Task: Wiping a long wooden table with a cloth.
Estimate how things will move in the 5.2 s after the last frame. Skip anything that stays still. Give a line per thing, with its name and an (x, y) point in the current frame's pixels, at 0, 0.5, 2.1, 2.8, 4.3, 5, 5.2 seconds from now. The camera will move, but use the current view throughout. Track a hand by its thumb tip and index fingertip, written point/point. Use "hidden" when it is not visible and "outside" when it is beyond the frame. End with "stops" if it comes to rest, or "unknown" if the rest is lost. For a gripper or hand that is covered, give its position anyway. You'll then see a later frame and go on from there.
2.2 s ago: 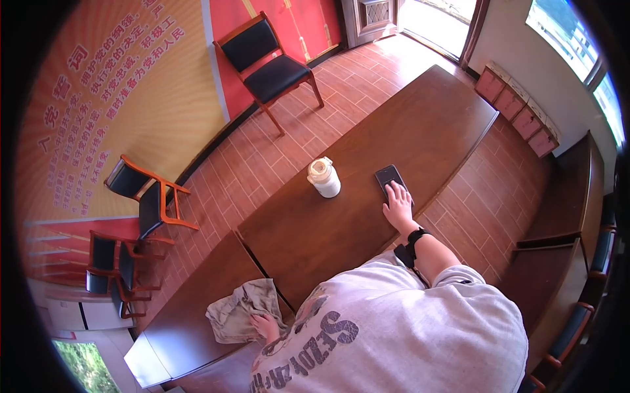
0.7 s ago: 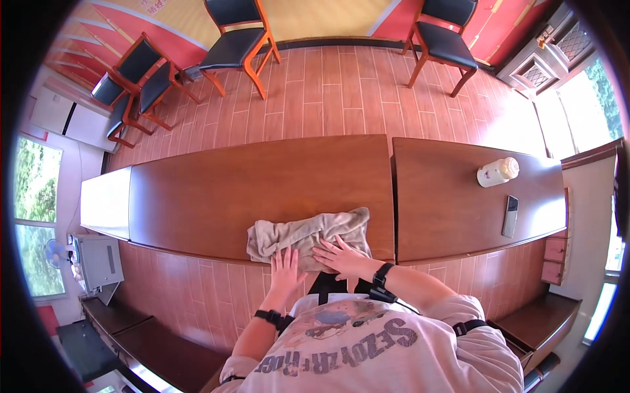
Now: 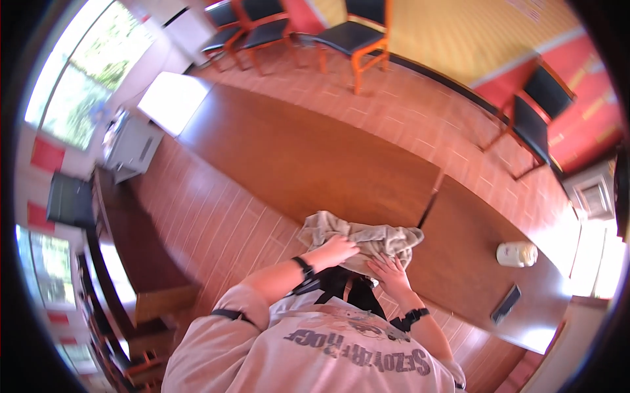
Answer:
beige cloth: (360, 243) (359, 232) (213, 144) (229, 150) (213, 132) stops
left hand: (348, 260)/(354, 252) (346, 242)/(346, 240) (202, 153)/(203, 143) (218, 165)/(221, 147) (207, 143)/(214, 125) (204, 146)/(211, 133) (204, 149)/(211, 134)
right hand: (378, 282)/(368, 264) (363, 263)/(355, 247) (214, 164)/(210, 154) (241, 178)/(234, 167) (209, 159)/(205, 155) (207, 158)/(203, 155) (213, 158)/(208, 155)

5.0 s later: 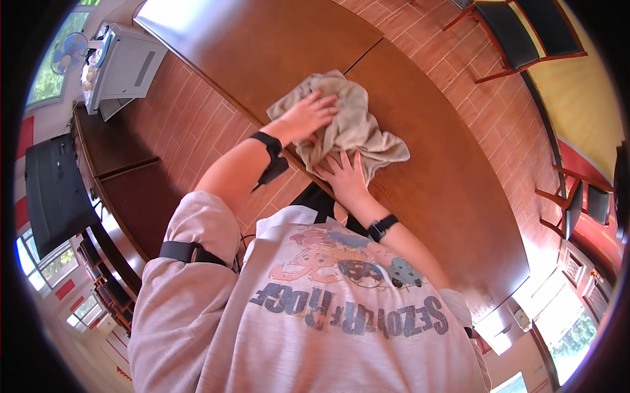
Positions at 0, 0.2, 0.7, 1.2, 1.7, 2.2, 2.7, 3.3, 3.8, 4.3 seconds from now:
beige cloth: (338, 126) (336, 125) (388, 146) (351, 146) (341, 133) (343, 132) (349, 130) (351, 131) stops
left hand: (314, 144)/(331, 121) (316, 150)/(330, 122) (367, 163)/(397, 141) (324, 176)/(340, 146) (319, 160)/(342, 129) (323, 151)/(350, 127) (333, 145)/(358, 117) (337, 149)/(361, 118) (340, 149)/(362, 119) (347, 150)/(367, 117)
right hand: (332, 181)/(320, 169) (347, 187)/(334, 175) (384, 201)/(373, 187) (362, 212)/(349, 202) (351, 192)/(338, 180) (356, 194)/(341, 180) (354, 197)/(340, 185) (348, 200)/(337, 186) (353, 198)/(339, 186) (350, 188)/(345, 182)

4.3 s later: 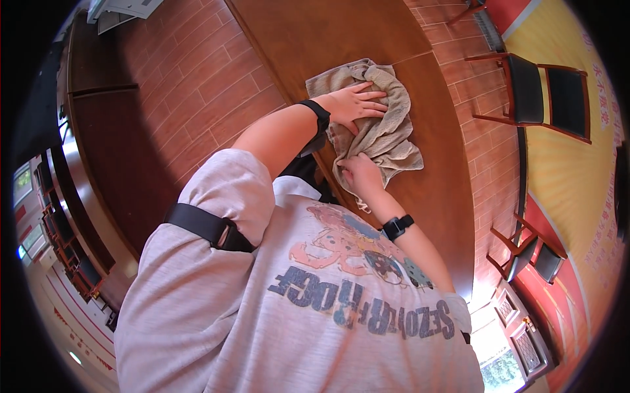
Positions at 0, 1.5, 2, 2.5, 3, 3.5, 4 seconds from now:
beige cloth: (369, 120) (371, 121) (369, 122) (368, 122) (372, 125) (395, 110) (400, 249)
left hand: (354, 137)/(385, 114) (357, 137)/(386, 115) (354, 136)/(385, 115) (353, 136)/(384, 115) (365, 144)/(384, 116) (390, 114)/(414, 92) (385, 256)/(406, 254)
right hand: (345, 175)/(343, 167) (342, 164)/(344, 155) (338, 168)/(342, 157) (336, 165)/(342, 160) (401, 173)/(406, 169) (374, 164)/(399, 145) (374, 273)/(392, 274)

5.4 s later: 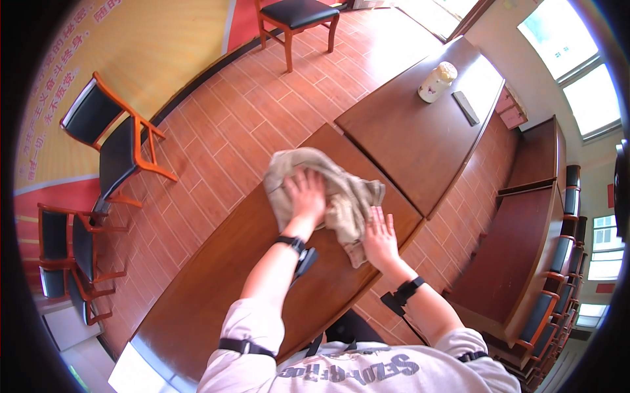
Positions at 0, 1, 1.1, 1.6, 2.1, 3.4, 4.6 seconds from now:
beige cloth: (323, 199) (333, 178) (359, 176) (313, 259) (216, 365) (189, 369) outside
left hand: (325, 201)/(317, 174) (308, 169)/(308, 153) (358, 174)/(358, 154) (322, 272)/(320, 248) (227, 370)/(210, 365) outside outside
right hand: (365, 238)/(369, 217) (363, 214)/(362, 200) (391, 217)/(391, 204) (336, 308)/(341, 296) (247, 367)/(243, 364) (215, 385)/(200, 373) outside

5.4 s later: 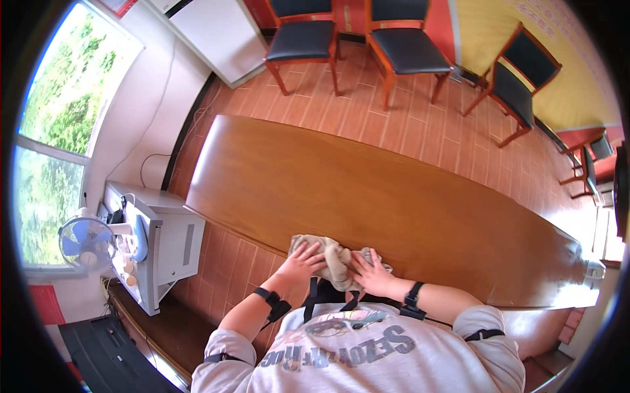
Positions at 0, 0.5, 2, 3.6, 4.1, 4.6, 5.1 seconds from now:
beige cloth: (337, 261) (281, 235) (345, 206) (481, 204) (337, 205) (422, 212) (506, 222)
left hand: (314, 275)/(326, 262) (275, 250)/(277, 232) (330, 235)/(325, 209) (464, 216)/(475, 191) (326, 232)/(324, 203) (402, 234)/(410, 205) (500, 209)/(512, 194)
right hand: (362, 284)/(351, 271) (301, 255)/(292, 241) (370, 224)/(368, 199) (480, 233)/(490, 216) (361, 234)/(354, 220) (445, 256)/(450, 236) (496, 248)/(509, 235)

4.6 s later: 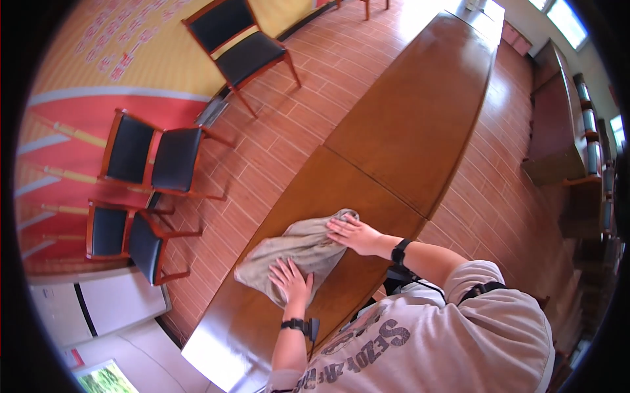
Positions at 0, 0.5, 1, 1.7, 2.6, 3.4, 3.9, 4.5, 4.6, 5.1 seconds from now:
beige cloth: (295, 255) (349, 148) (368, 166) (347, 199) (278, 332) (249, 370) (244, 366) (221, 354) (217, 351) (196, 332)
left hand: (312, 275)/(287, 260) (334, 148)/(324, 127) (370, 192)/(367, 174) (364, 237)/(353, 215) (303, 340)/(291, 341) (271, 378)/(259, 378) (264, 377)/(254, 376) (236, 362)/(225, 357) (231, 357)/(220, 354) (210, 342)/(195, 336)
right hand: (349, 244)/(328, 235) (371, 175)/(363, 153) (404, 201)/(395, 182) (381, 214)/(363, 201) (306, 327)/(291, 324) (267, 371)/(257, 367) (270, 373)/(254, 368) (237, 367)/(222, 359) (232, 363)/(217, 355) (211, 349)/(198, 338)

